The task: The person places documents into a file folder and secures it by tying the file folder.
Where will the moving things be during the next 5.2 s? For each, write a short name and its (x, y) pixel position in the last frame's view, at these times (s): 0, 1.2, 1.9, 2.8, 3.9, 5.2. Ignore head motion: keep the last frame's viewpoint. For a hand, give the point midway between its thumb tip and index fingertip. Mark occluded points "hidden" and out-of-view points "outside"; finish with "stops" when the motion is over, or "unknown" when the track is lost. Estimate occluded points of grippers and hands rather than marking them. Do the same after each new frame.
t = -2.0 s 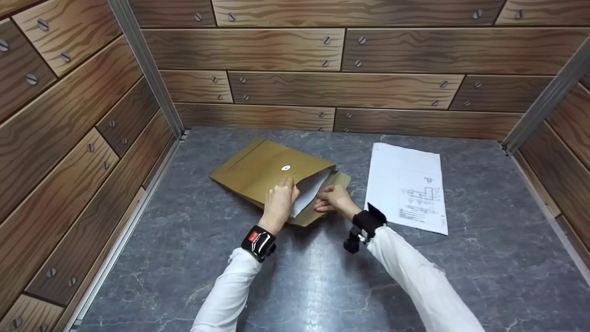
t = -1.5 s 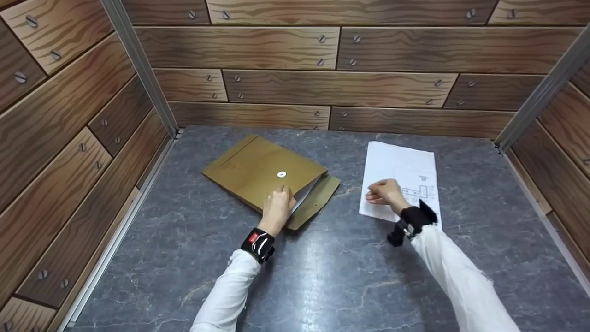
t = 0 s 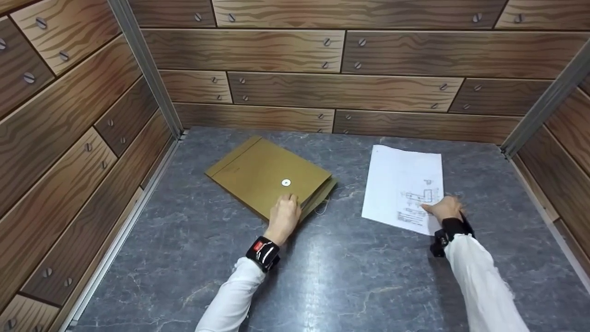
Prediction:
white sheet with printed diagram: (405, 188) (363, 173) (337, 189) (333, 199) (348, 218) (350, 223)
left hand: (307, 207) (321, 196) (321, 199) (317, 205) (328, 219) (331, 225)
right hand: (436, 209) (395, 195) (372, 207) (376, 203) (361, 169) (368, 188)

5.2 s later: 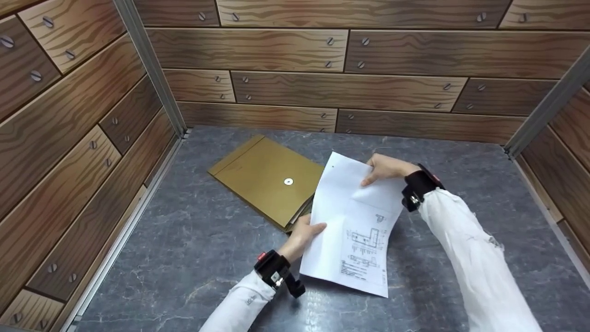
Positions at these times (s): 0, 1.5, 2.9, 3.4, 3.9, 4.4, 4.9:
white sheet with printed diagram: (352, 222) (366, 182) (382, 187) (380, 185) (370, 189) (355, 188) (348, 190)
left hand: (333, 224) (308, 204) (303, 198) (307, 198) (311, 194) (313, 191) (317, 187)
right hand: (371, 187) (411, 179) (427, 187) (423, 190) (414, 198) (395, 195) (367, 191)

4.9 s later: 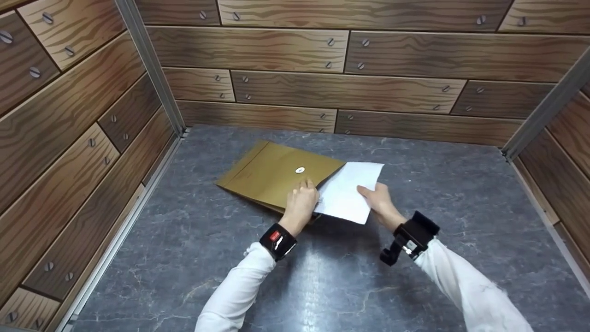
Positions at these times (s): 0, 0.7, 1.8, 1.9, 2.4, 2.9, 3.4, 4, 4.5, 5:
brown string-tie file envelope: (279, 175) (281, 176) (290, 179) (290, 179) (293, 179) (294, 180) (292, 180) (292, 177) (295, 173) (313, 157)
white sheet with printed diagram: (347, 191) (341, 191) (334, 196) (332, 195) (332, 194) (332, 194) (331, 193) (333, 187) (339, 177) (351, 147)
left hand: (316, 187) (316, 187) (322, 186) (322, 186) (323, 187) (323, 187) (322, 187) (323, 180) (331, 187) (332, 167)
right hand: (366, 191) (366, 194) (346, 205) (343, 205) (342, 204) (343, 205) (343, 202) (352, 214) (350, 193) (371, 157)

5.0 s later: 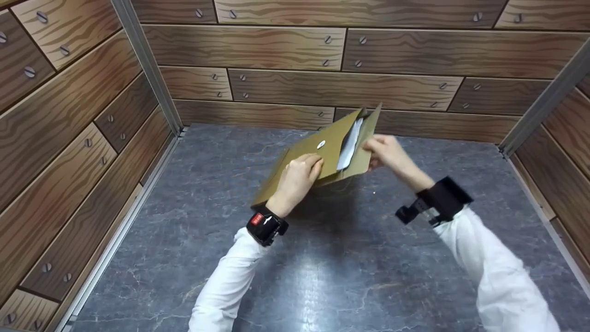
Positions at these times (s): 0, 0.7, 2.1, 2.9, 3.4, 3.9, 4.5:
brown string-tie file envelope: (312, 155) (361, 171) (358, 181) (358, 180) (356, 178) (357, 178) (365, 185)
white sheet with printed diagram: (349, 145) (361, 136) hidden hidden hidden hidden hidden
left hand: (330, 165) (315, 150) (328, 160) stops
right hand: (369, 155) (389, 120) (401, 138) (403, 143) (408, 136) (411, 135) (418, 132)

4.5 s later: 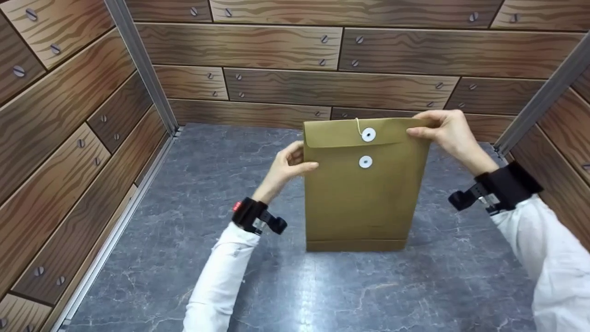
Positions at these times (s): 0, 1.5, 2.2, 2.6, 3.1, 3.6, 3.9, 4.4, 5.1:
brown string-tie file envelope: (362, 185) (352, 201) (351, 202) (351, 201) (350, 200) (349, 199) (346, 199) (341, 187) (346, 202)
left hand: (323, 159) (327, 149) (327, 149) (326, 149) (325, 148) (323, 147) (319, 147) (304, 152) (302, 187)
right hand: (415, 132) (370, 127) (342, 130) (338, 132) (327, 201) (345, 202) (367, 175) (372, 183) (358, 195)

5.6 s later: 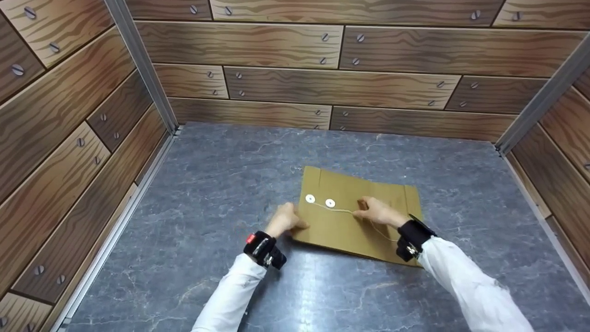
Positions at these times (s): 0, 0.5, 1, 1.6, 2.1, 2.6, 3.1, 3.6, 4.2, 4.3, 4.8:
left hand: (312, 226) (316, 235) (325, 225) (325, 215) stops
right hand: (363, 209) (363, 216) (362, 218) (357, 220) (356, 223) (357, 213) (360, 211) (339, 193) (326, 197) (327, 196) (342, 202)

